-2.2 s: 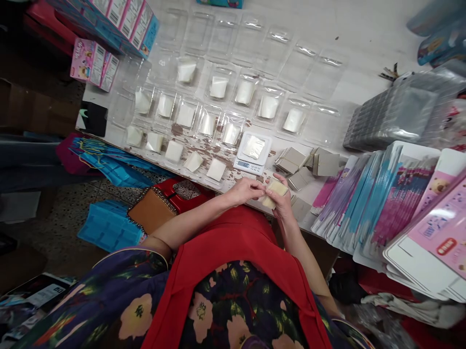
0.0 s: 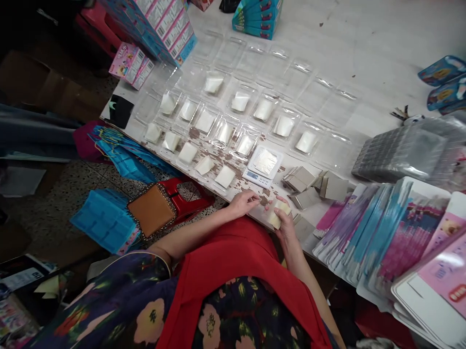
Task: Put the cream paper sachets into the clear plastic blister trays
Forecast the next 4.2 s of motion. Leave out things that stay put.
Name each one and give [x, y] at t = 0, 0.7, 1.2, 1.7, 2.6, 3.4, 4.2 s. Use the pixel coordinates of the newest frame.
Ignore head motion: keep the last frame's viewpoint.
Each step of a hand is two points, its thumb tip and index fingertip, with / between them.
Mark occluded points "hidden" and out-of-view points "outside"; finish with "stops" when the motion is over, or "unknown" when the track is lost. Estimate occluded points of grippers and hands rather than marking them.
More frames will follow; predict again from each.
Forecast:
thick stack of cream paper sachets: [279, 213] [282, 213] [281, 213] [277, 210] [278, 207] [278, 207] [279, 203]
left hand: [258, 206]/[260, 204] [273, 218]/[273, 213] [272, 215]/[272, 211] [268, 208]/[270, 208] [269, 205]/[267, 206] [271, 210]/[270, 204] [272, 198]/[269, 199]

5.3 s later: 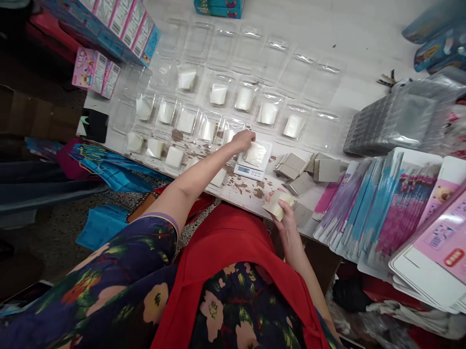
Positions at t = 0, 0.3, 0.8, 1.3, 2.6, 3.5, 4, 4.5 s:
thick stack of cream paper sachets: [279, 204] [276, 204] [277, 208] [283, 209] [286, 213] hidden hidden [221, 185]
small bundle of cream paper sachets: [256, 153] [256, 153] [256, 153] [256, 154] [247, 158] [145, 73] [160, 74] [155, 72]
left hand: [247, 144]/[253, 142] [243, 142]/[248, 137] [258, 155]/[253, 137] [249, 150]/[258, 139] [244, 155]/[244, 151] [147, 71]/[151, 66] [157, 71]/[166, 54] [156, 74]/[158, 69]
right hand: [278, 200]/[280, 189] [275, 200]/[277, 190] [276, 202]/[279, 193] [282, 204]/[283, 195] [285, 209]/[285, 199] unknown

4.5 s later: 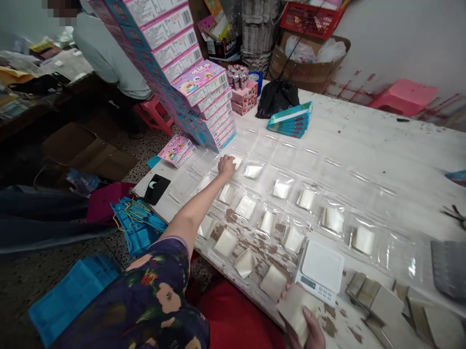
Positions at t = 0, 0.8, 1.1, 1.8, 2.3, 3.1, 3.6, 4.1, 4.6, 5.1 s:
thick stack of cream paper sachets: [297, 310] outside outside outside outside outside outside outside outside outside
small bundle of cream paper sachets: hidden hidden hidden hidden outside [333, 277] [338, 272] stops
left hand: [235, 165]/[235, 160] outside outside outside outside [327, 262]/[327, 262] [327, 265]/[323, 259] [322, 348]/[322, 348] outside outside
right hand: [305, 304]/[300, 291] outside/[372, 321] outside/[391, 339] outside outside/[380, 348] outside/[385, 347] outside/[369, 348] outside/[357, 343] outside/[379, 348] outside

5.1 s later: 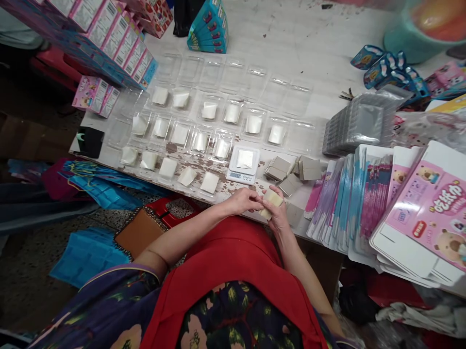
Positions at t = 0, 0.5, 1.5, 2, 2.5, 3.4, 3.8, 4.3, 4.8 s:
left hand: [263, 207]/[262, 208] [266, 207]/[264, 203] [264, 203]/[264, 200] [266, 204]/[263, 203] [265, 207]/[264, 200] [265, 200]/[262, 200] [257, 194]/[253, 193] [246, 168]/[246, 169] [237, 155]/[235, 147]
right hand: [263, 201]/[272, 188] [264, 198]/[273, 185] [263, 193]/[271, 184] [264, 192]/[272, 184] [266, 189]/[271, 184] [268, 189]/[271, 183] [265, 192]/[272, 183] [262, 193]/[269, 185] [269, 200]/[275, 194]

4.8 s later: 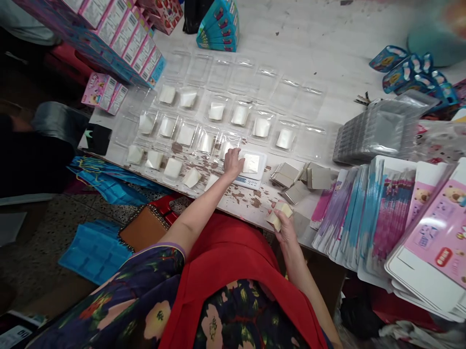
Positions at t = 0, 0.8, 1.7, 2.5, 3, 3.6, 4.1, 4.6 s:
thick stack of cream paper sachets: [280, 215] [275, 218] [276, 215] [208, 186] [194, 178] [209, 175] [235, 192] [249, 195]
small bundle of cream paper sachets: [250, 164] [251, 163] [247, 165] [114, 133] [119, 130] [124, 130] stops
left hand: [243, 159]/[241, 150] [247, 162]/[250, 155] [250, 167]/[246, 163] [112, 130]/[114, 127] [123, 132]/[127, 127] [197, 182]/[200, 182] [222, 194]/[223, 196] [237, 194]/[238, 190]
right hand: [274, 209]/[280, 201] [269, 212]/[274, 204] [271, 208]/[274, 203] [204, 177]/[213, 176] [190, 170]/[200, 166] [194, 173]/[213, 164] [222, 187]/[238, 176] [240, 194]/[249, 183]

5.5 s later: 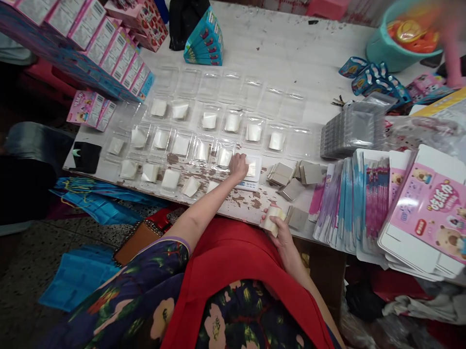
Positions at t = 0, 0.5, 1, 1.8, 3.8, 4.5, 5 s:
thick stack of cream paper sachets: [274, 219] [269, 224] [271, 225] [275, 224] hidden [224, 178] [273, 196]
small bundle of cream paper sachets: [250, 170] [247, 169] [247, 169] [249, 168] [122, 110] [127, 115] [127, 115]
left hand: [245, 163]/[245, 157] [268, 238]/[266, 226] [270, 234]/[267, 223] [245, 166]/[249, 159] [123, 114]/[129, 107] [215, 181]/[216, 181] [264, 198]/[263, 201]

